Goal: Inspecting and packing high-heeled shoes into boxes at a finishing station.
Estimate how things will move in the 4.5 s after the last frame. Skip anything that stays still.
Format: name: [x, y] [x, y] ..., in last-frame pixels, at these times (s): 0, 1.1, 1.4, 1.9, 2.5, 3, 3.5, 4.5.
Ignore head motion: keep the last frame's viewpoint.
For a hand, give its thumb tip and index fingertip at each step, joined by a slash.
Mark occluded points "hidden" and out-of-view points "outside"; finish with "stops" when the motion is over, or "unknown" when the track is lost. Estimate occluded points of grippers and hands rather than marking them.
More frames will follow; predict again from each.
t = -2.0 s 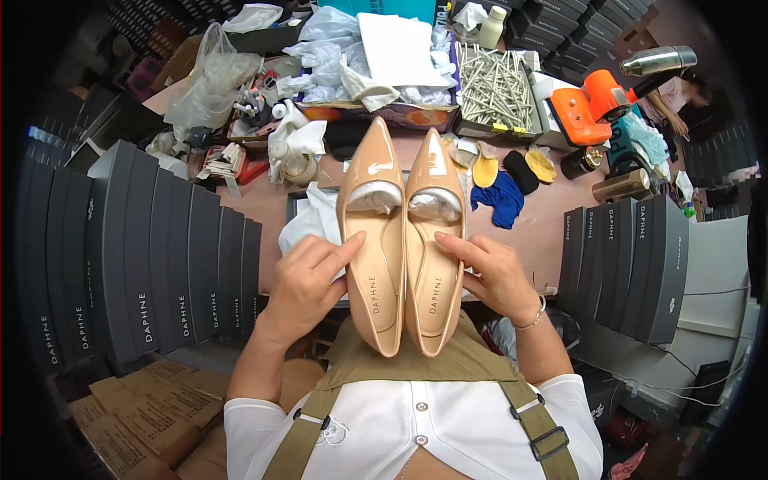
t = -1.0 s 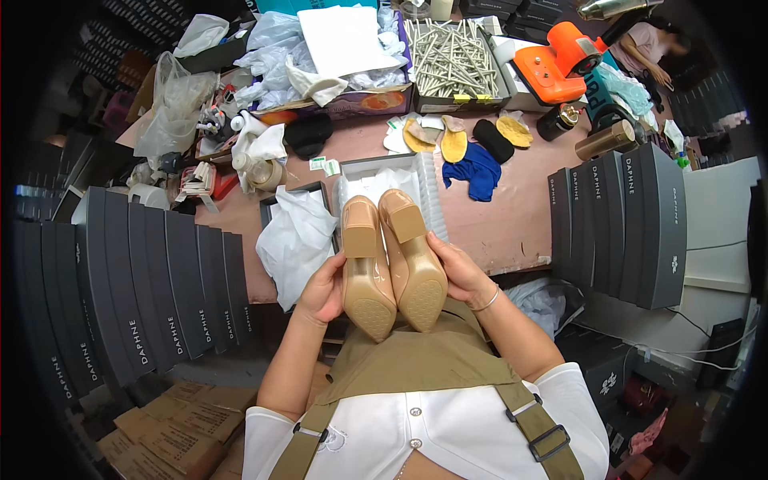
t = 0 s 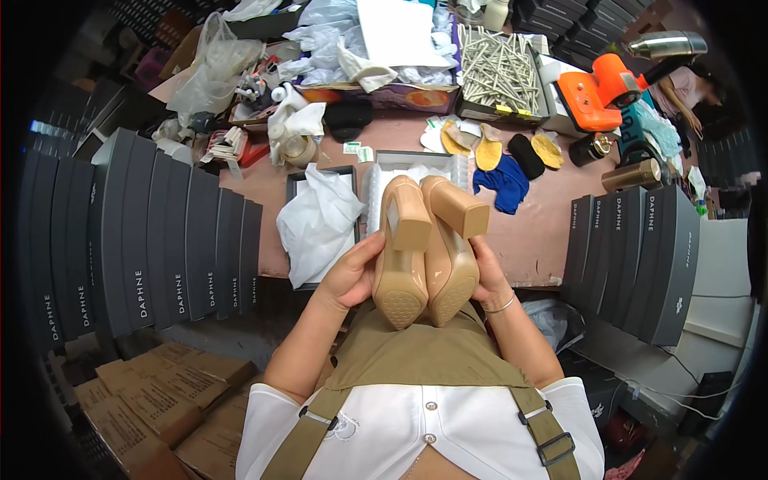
beige patent high-heeled shoe: [402, 252] [435, 237] [422, 239] [384, 254] [415, 230] [523, 245] [500, 321] [521, 305]
beige patent high-heeled shoe: [450, 250] [511, 233] stops
white fabric shoe bag: [390, 180] [390, 180] [390, 180] [390, 180] [390, 180] [415, 215] [448, 162] [527, 311]
left hand: [379, 233]/[403, 228] [426, 263]/[424, 240] [320, 237]/[336, 220] [291, 223]/[332, 196] [360, 170]/[393, 175] [382, 182]/[390, 186] [417, 213]/[414, 202] [502, 367]/[530, 357]
right hand: [472, 228]/[438, 225] [462, 253]/[462, 217] [482, 250]/[465, 228] [437, 285]/[442, 254] [444, 292]/[441, 247] [553, 292]/[523, 260] [539, 388]/[506, 335] [493, 349]/[500, 327]

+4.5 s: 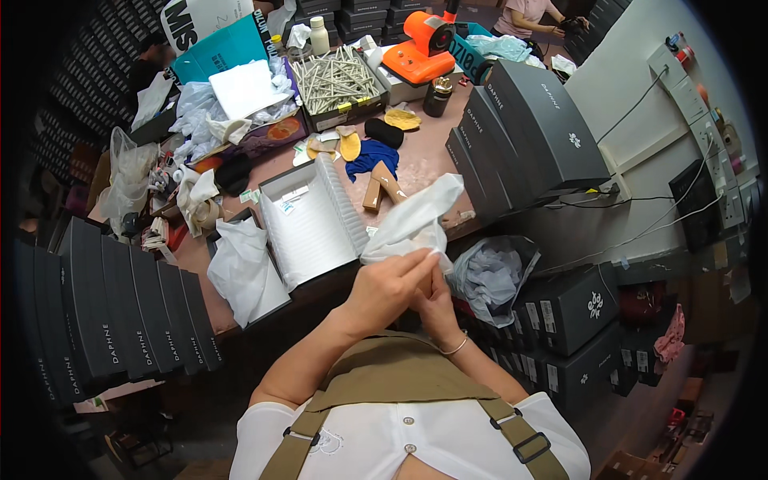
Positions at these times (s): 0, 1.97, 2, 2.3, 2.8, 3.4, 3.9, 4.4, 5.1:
beige patent high-heeled shoe: [415, 230] [213, 221] [221, 221] [319, 208] [299, 245] hidden hidden hidden hidden
beige patent high-heeled shoe: [389, 188] [389, 188] [389, 188] [389, 188] [389, 188] [389, 188] [354, 196] [297, 211] [260, 255]
white fabric shoe bag: [413, 226] [217, 225] [220, 224] [322, 219] [291, 256] [341, 274] hidden hidden hidden
white fabric shoe bag: [240, 266] [240, 266] [240, 266] [240, 266] [240, 266] [240, 266] [240, 266] [240, 266] [250, 289]
white ribbed foam sheet: [316, 226] [316, 226] [316, 226] [316, 226] [316, 226] [313, 222] [302, 211] [287, 206] [287, 206]
left hand: [418, 283]/[434, 258] [245, 247]/[247, 242] [250, 247]/[245, 243] [296, 291]/[297, 296] [319, 291]/[314, 289] [338, 262]/[318, 235] [319, 228]/[318, 220] [265, 217]/[272, 211] [249, 322]/[239, 324]
right hand: [412, 280]/[414, 262] [295, 264]/[293, 227] [303, 249]/[309, 210] [311, 218]/[312, 219] [315, 262]/[321, 248] [378, 208]/[385, 191] [368, 209]/[362, 187] [318, 242]/[321, 206] [284, 224]/[279, 243]

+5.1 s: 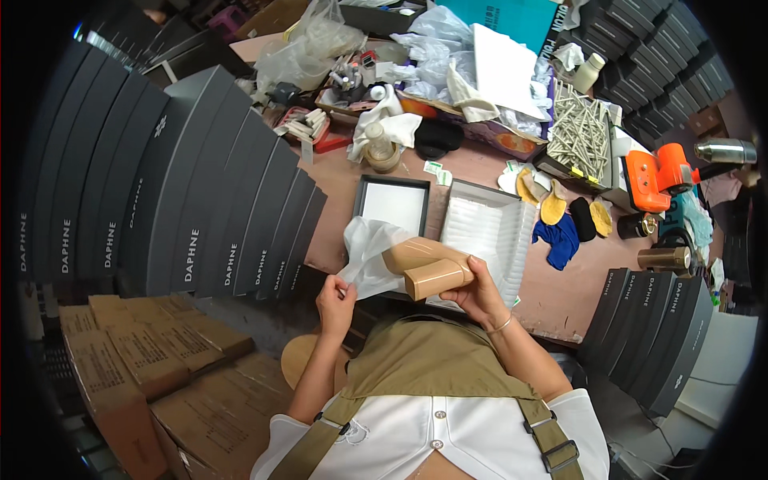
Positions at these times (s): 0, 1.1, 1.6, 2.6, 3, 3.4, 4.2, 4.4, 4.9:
beige patent high-heeled shoe: [426, 263] [485, 232] [500, 246] [497, 242] [486, 248] [481, 245] [479, 235] hidden hidden
white fabric shoe bag: [373, 256] [482, 221] [505, 246] [493, 239] [481, 256] [479, 254] [477, 241] hidden hidden
dark gray DAPHNE shoebox lid: [390, 226] [390, 226] [390, 226] [390, 226] [390, 226] [390, 226] [390, 230] [414, 221] [491, 225]
white ribbed foam sheet: [486, 244] [486, 244] [486, 244] [486, 244] [486, 244] [486, 244] [507, 250] [479, 252] [466, 307]
small green and white sachet: [518, 301] [518, 301] [518, 301] [518, 301] [513, 298] [537, 268] [507, 209] hidden hidden
left hand: [355, 292]/[344, 288] [471, 287]/[472, 278] [498, 327]/[499, 322] [479, 216]/[463, 188] [496, 258]/[481, 225] [490, 279]/[473, 242] [413, 279]/[405, 274] [397, 281]/[393, 287] [429, 237]/[449, 245]
right hand: [472, 259]/[445, 259] [515, 266]/[501, 253] [515, 272]/[507, 253] [484, 287]/[510, 256] [507, 303]/[518, 295] [532, 269]/[532, 262] [477, 293]/[482, 285] [453, 278]/[459, 278] [521, 263]/[511, 255]

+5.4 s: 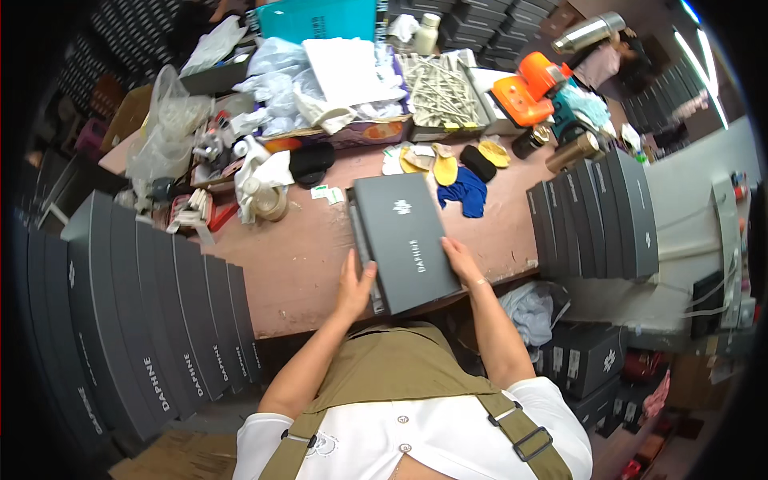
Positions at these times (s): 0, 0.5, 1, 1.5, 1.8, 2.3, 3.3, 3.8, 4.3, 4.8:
dark gray shoebox base: [398, 248] [401, 241] [643, 222] [652, 210] stops
dark gray DAPHNE shoebox lid: [406, 241] [412, 236] [658, 216] [665, 206] stops
stack of gray DAPHNE shoeboxes: [50, 330] [50, 330] [50, 330] [50, 330] [50, 330] hidden hidden hidden [77, 326] [77, 326]
dark gray shoebox base: hidden hidden hidden hidden hidden hidden hidden hidden [177, 360] [369, 289]
dark gray DAPHNE shoebox lid: hidden hidden hidden hidden hidden hidden hidden hidden [198, 328] [364, 272]
left hand: [373, 265]/[351, 250] [373, 264]/[377, 263] [645, 297]/[650, 243] [524, 279]/[518, 245] [159, 479]/[141, 473] unknown
right hand: [441, 238]/[436, 239] [444, 262]/[448, 236] [681, 236]/[668, 236] [570, 239]/[568, 222] [273, 429]/[258, 419] unknown

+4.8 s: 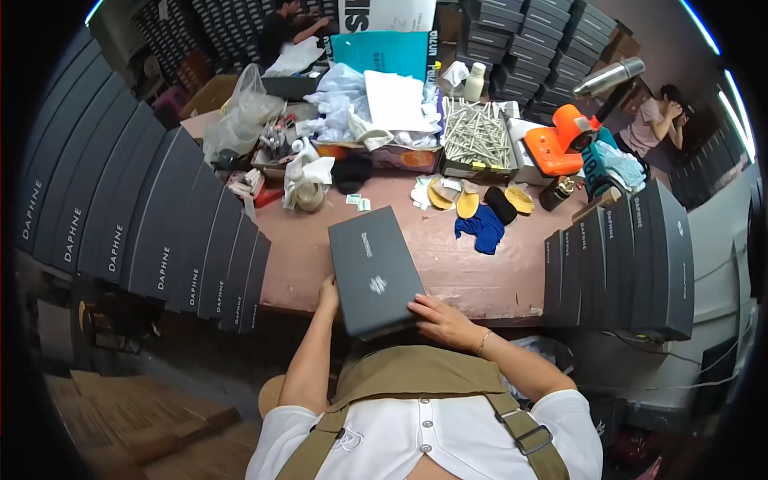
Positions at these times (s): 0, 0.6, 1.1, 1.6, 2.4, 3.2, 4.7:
dark gray shoebox base: [374, 281] [395, 272] stops
dark gray DAPHNE shoebox lid: [377, 270] [403, 269] [343, 271] [314, 282] stops
white ribbed foam sheet: hidden hidden [396, 267] [348, 259] [344, 272] [374, 267] [374, 267]
beige patent high-heeled shoe: hidden hidden hidden hidden [402, 277] [373, 259] [410, 252]
white fabric shoe bag: hidden hidden hidden [379, 256] [402, 276] [367, 260] [326, 262]
left hand: [339, 268]/[345, 270] [364, 279]/[374, 281] [313, 267]/[317, 257] [435, 349]/[441, 343] [344, 324]/[342, 317] [334, 269]/[349, 260] [323, 270]/[317, 243]
right hand: [427, 324]/[426, 316] [438, 268]/[442, 276] [355, 312]/[357, 293] [337, 286]/[335, 283] [407, 281]/[398, 282] [355, 276]/[357, 266] [450, 236]/[454, 235]

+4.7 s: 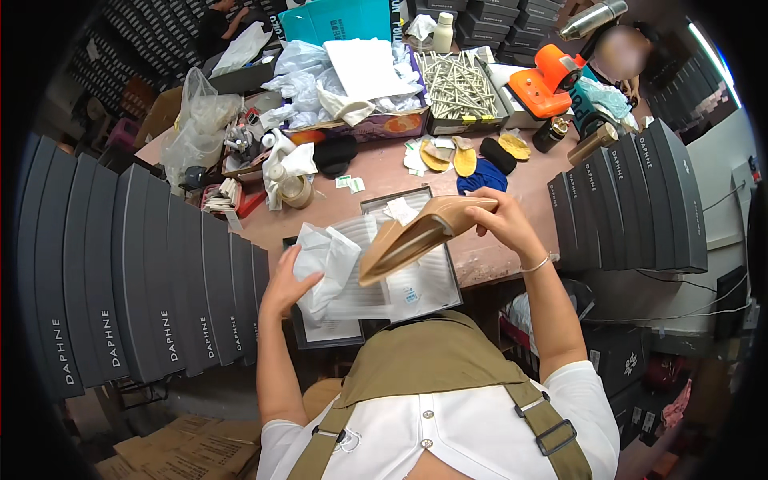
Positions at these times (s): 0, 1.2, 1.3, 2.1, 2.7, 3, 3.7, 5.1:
dark gray shoebox base: [412, 256] [412, 256] [412, 256] [412, 256] [412, 256] [402, 253] [404, 253] [410, 228]
white ribbed foam sheet: [378, 264] [378, 264] [378, 264] [418, 244] [473, 237] [445, 246] [435, 245] [432, 211]
beige patent high-heeled shoe: [420, 236] [329, 260] stops
white fabric shoe bag: [325, 266] [309, 269] stops
beige patent high-heeled shoe: hidden hidden hidden hidden [409, 242] [409, 242] [409, 242] [373, 268]
white fabric shoe bag: hidden hidden hidden hidden [404, 252] [404, 252] [404, 252] [370, 241]
thin shoe support stick: hidden [412, 235] [410, 240] [477, 228] [483, 237] hidden hidden [447, 241]
left hand: [327, 279]/[309, 249] [394, 257]/[383, 248] [399, 257]/[384, 248] [408, 224]/[402, 217] [386, 254]/[369, 239] [372, 268]/[363, 254] [381, 266]/[365, 249] [356, 254]/[360, 246]
right hand: [462, 210]/[462, 206] [423, 250]/[425, 242] [424, 249]/[426, 242] [459, 242]/[458, 239] [477, 248]/[474, 238] [442, 258]/[439, 258] [440, 239]/[441, 245] [426, 251]/[424, 254]

